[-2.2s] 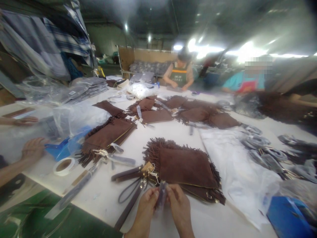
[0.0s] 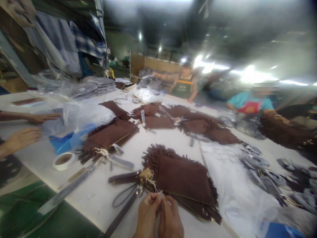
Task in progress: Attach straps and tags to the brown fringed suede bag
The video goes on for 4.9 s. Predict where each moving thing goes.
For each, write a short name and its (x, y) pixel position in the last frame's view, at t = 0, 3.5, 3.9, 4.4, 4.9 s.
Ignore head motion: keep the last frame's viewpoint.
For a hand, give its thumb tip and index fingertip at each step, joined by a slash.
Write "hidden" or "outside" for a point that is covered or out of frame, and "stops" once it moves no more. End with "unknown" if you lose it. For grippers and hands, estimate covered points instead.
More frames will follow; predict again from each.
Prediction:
small plastic zipper-pull sleeve: (159, 204) hidden (157, 212) (155, 207) (155, 207)

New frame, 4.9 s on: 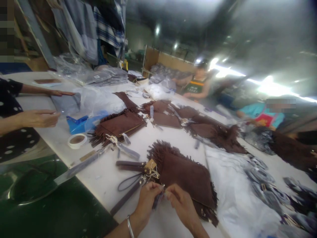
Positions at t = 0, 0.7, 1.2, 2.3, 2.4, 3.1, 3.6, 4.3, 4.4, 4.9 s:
left hand: (162, 187)/(162, 190) (161, 188)/(161, 189) (161, 192)/(162, 189) (164, 187)/(163, 191) (164, 187)/(163, 192) (165, 192)/(163, 193) (165, 191)/(162, 193) (163, 191)/(162, 195) (163, 191)/(162, 196) (164, 191)/(162, 199)
right hand: (168, 192)/(168, 198) (165, 189)/(161, 191) (165, 187)/(160, 191) (165, 191)/(165, 188) (165, 191)/(165, 190) (160, 201)/(159, 194) (163, 195)/(159, 196) (167, 195)/(161, 193) (167, 195)/(162, 190) (169, 196)/(164, 191)

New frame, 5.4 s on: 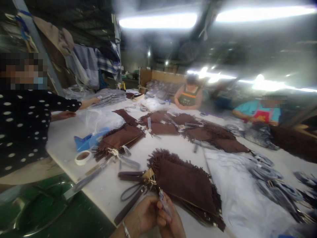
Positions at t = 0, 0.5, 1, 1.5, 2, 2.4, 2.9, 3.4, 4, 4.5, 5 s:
brown fringed suede bag: (186, 181) (186, 181) (186, 181) (186, 181) (186, 181) (183, 181) (178, 174) (178, 176) (179, 177) (186, 181) (186, 181)
small plastic zipper-pull sleeve: (165, 204) (164, 206) (161, 206) (159, 203) (161, 205) (164, 198) stops
long clear plastic sleeve: hidden hidden hidden hidden hidden hidden hidden hidden (244, 233) outside outside
left hand: (162, 200)/(160, 206) (161, 193)/(160, 202) (161, 193)/(159, 204) (164, 192)/(162, 201) (164, 196)/(161, 201) (137, 184)/(141, 178) (152, 201)/(151, 198) (156, 200)/(157, 198) (151, 200)/(147, 197) (205, 229)/(201, 237) outside
right hand: (165, 198)/(161, 194) (163, 201)/(160, 195) (163, 199)/(161, 196) (160, 200)/(160, 203) (160, 205)/(160, 203) (177, 207)/(179, 194) (185, 195)/(181, 191) outside (254, 237)/(253, 237) outside unknown

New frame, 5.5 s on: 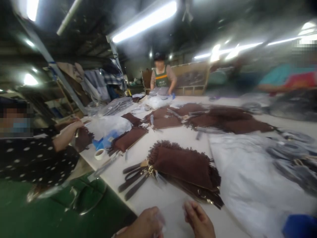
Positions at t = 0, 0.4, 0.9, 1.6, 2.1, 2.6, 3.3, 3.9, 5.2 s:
long clear plastic sleeve: (172, 217) (156, 218) (144, 211) (144, 210) (117, 225) (112, 229) (112, 233) (115, 227) (111, 211)
left hand: (166, 225)/(164, 223) (144, 217)/(143, 228) (137, 218)/(138, 218) (140, 210)/(139, 224) (108, 225)/outside (97, 234)/outside (98, 234)/outside (113, 229)/(115, 224) (108, 206)/(112, 212)
right hand: (186, 205)/(185, 206) (168, 193)/(172, 207) (156, 197)/(157, 207) (153, 188)/(157, 201) (128, 208)/(130, 218) (127, 205)/(130, 217) (131, 206)/(138, 217) (117, 212)/(126, 224) (132, 191)/(132, 193)

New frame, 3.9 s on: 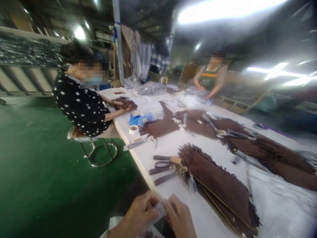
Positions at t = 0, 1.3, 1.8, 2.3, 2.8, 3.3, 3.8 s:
long clear plastic sleeve: (159, 210) (146, 189) (148, 187) (148, 186) (148, 191) stops
left hand: (160, 212)/(158, 207) (145, 183)/(145, 190) (147, 183)/(149, 188) (146, 183)/(147, 188) (148, 183)/(147, 192) (150, 185)/(147, 191) (149, 186)/(149, 190)
right hand: (163, 198)/(168, 213) (167, 182)/(167, 184) (167, 179)/(168, 183) (172, 176)/(172, 179) (155, 184)/(154, 190) (157, 189)/(158, 187) (157, 191)/(157, 187)

